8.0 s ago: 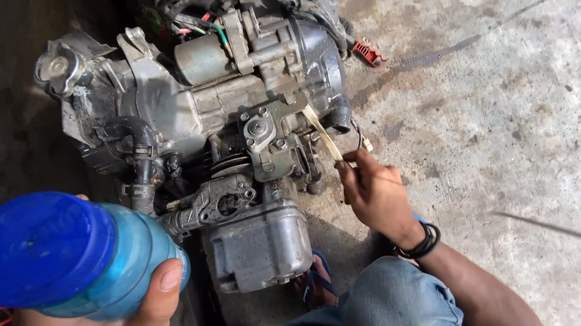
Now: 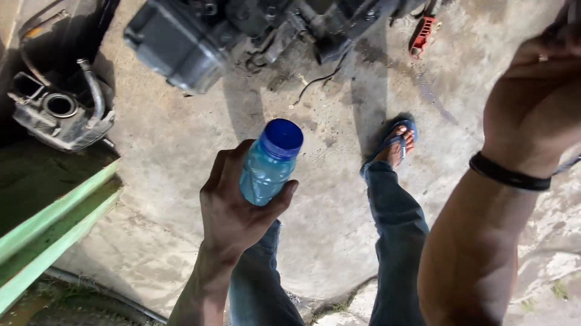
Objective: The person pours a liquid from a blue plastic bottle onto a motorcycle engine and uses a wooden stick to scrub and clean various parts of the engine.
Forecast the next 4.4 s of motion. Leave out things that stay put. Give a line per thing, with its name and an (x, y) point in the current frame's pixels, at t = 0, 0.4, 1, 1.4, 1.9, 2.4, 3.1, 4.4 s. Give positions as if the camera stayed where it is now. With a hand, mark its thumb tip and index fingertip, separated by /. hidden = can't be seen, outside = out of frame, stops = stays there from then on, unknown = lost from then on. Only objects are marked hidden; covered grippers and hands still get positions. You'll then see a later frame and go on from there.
blue plastic bottle with dark blue cap: (266, 172) (300, 121) (290, 124) (288, 116) (286, 120) (279, 127) (272, 129) (283, 147)
cream stick-like toothbrush: hidden hidden (400, 28) (395, 27) (413, 37) (370, 54) (374, 52) (377, 50)
left hand: (291, 183)/(252, 142) (321, 141)/(286, 100) (323, 102)/(318, 94) (316, 115)/(310, 68) (308, 112)/(306, 80) (298, 118)/(287, 68) (312, 117)/(275, 106) (303, 147)/(292, 129)
right hand: outside outside (442, 42)/(429, 40) (439, 41)/(425, 47) (461, 46)/(458, 40) (403, 57)/(398, 51) (396, 58)/(398, 46) (417, 52)/(408, 54)

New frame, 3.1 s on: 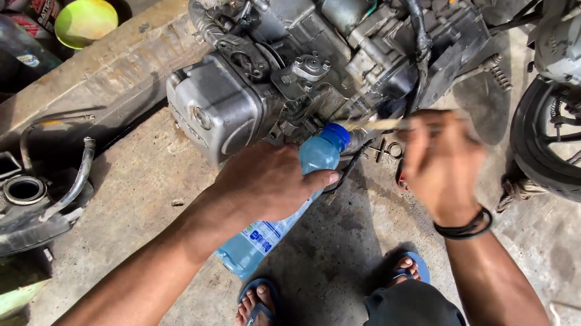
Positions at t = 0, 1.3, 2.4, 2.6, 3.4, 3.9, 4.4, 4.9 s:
blue plastic bottle with dark blue cap: (286, 199) (296, 228) (290, 217) (287, 219) (284, 215) stops
cream stick-like toothbrush: (395, 124) (392, 133) (365, 126) (364, 122) (330, 117) (340, 110) (362, 110) (331, 114)
left hand: (338, 179)/(291, 178) (324, 223)/(306, 210) (314, 219)/(290, 194) (311, 218)/(288, 199) (307, 220)/(281, 197) (304, 219)/(279, 195) stops
right hand: (422, 119)/(414, 124) (433, 129)/(421, 136) (379, 117)/(384, 123) (373, 132)/(377, 135) (349, 125)/(354, 137) (350, 85)/(358, 91) (390, 91)/(397, 103) (339, 116)/(348, 110)

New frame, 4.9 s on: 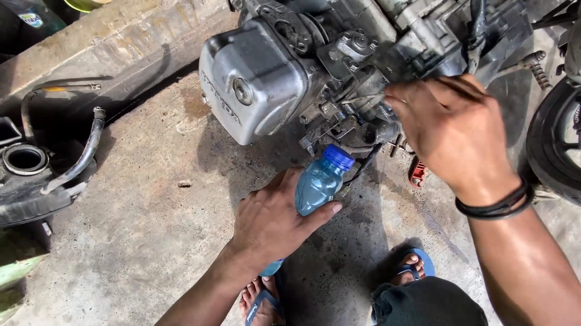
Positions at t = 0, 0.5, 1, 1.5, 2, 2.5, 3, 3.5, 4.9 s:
blue plastic bottle with dark blue cap: (310, 201) (302, 202) (297, 205) (295, 202) (248, 166) (265, 141) (280, 155) (275, 123) (302, 136)
cream stick-like toothbrush: (374, 97) (394, 90) (361, 111) (375, 112) (438, 83) (364, 129) (407, 84) (326, 140) (307, 127)
left hand: (337, 208)/(304, 178) (327, 204)/(297, 175) (323, 202)/(294, 185) (323, 198)/(294, 179) (278, 196)/(221, 130) (300, 176)/(240, 118) (320, 181)/(259, 124) (307, 157)/(276, 80) (330, 161)/(283, 100)
right hand: (384, 100)/(394, 94) (410, 91)/(415, 79) (370, 113)/(380, 110) (403, 114)/(382, 118) (486, 118)/(491, 121) (386, 158)/(370, 161) (396, 146)/(401, 135) (329, 162)/(308, 176) (312, 151)/(308, 170)

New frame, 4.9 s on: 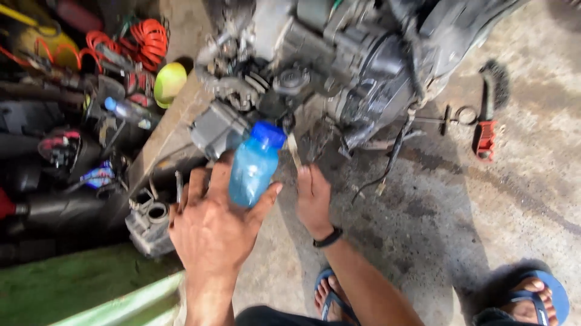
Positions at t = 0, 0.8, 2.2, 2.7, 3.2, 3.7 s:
blue plastic bottle with dark blue cap: (249, 177) (249, 190) (251, 201) (288, 229) (292, 234) (294, 240)
cream stick-like toothbrush: (294, 152) (302, 142) (349, 149) (370, 150) (348, 154) (360, 148)
left hand: (279, 187)/(228, 157) (278, 203)/(229, 172) (280, 210)/(231, 174) (304, 235)/(290, 203) (305, 238)/(298, 208) (306, 247)/(298, 213)
right hand: (303, 171)/(307, 187) (303, 164)/(297, 183) (358, 162)/(358, 164) (379, 156)/(379, 159) (358, 170)/(357, 173) (362, 165)/(358, 165)

